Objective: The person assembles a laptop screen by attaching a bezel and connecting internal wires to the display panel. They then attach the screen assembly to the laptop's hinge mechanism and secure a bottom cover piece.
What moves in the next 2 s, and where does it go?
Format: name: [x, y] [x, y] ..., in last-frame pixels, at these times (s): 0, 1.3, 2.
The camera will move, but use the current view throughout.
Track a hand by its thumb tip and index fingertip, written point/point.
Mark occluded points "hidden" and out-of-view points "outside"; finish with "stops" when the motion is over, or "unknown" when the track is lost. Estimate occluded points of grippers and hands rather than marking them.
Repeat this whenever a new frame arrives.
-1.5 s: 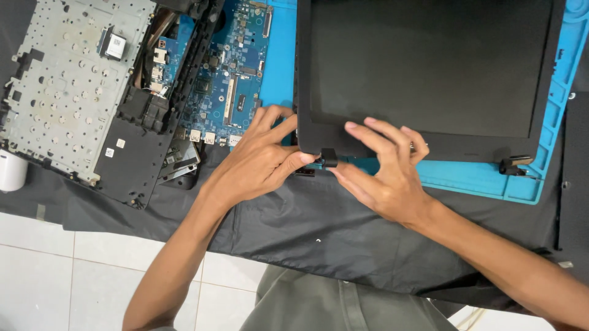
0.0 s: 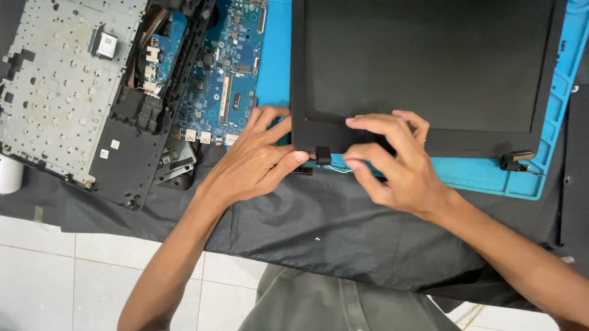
left hand: [308, 162]/[299, 160] [301, 158]/[285, 141] [305, 176]/[313, 149]
right hand: [348, 165]/[350, 157] [347, 179]/[349, 172] [339, 185]/[342, 170]

